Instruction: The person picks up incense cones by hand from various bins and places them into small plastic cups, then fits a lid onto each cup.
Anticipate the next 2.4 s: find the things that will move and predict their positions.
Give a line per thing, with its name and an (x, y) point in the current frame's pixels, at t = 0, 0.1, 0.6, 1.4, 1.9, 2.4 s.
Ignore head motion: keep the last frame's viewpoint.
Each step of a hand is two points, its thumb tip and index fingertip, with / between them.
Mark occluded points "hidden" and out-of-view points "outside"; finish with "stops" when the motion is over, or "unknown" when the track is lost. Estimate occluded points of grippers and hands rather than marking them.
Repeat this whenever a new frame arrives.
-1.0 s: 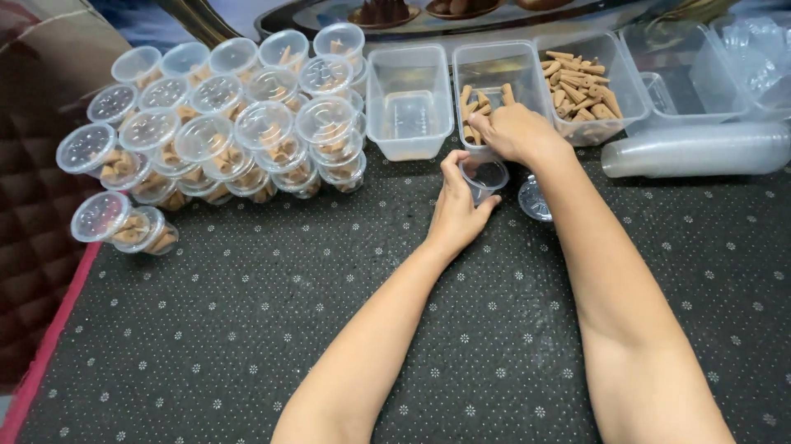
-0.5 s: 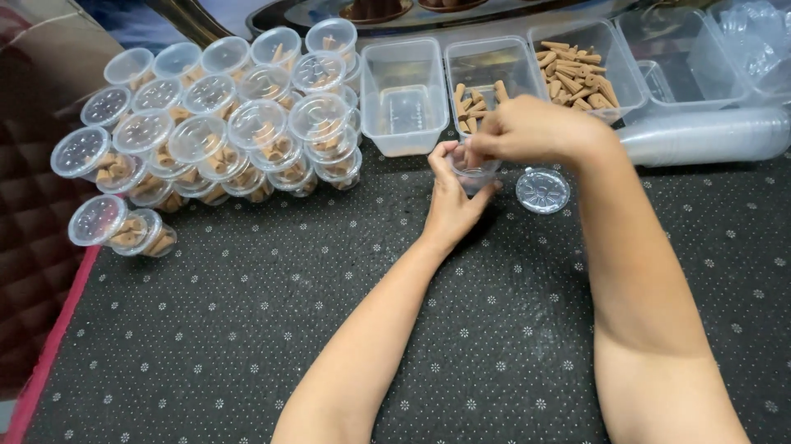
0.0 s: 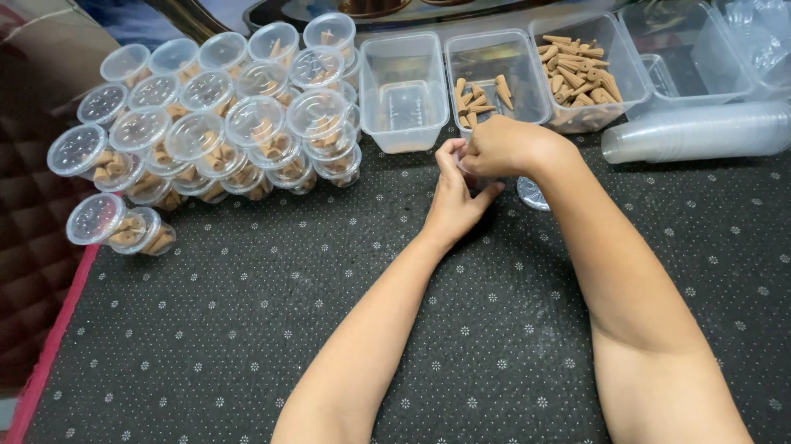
left hand: (505, 186)/(465, 143) (504, 187)/(465, 144) (499, 190)/(468, 147) (498, 194)/(473, 148) (496, 192)/(470, 147) (488, 187)/(461, 145)
right hand: (466, 167)/(475, 177) (469, 164)/(473, 172) (476, 99)/(514, 130) (469, 97)/(490, 135) (468, 107)/(502, 149) (459, 110)/(504, 150)

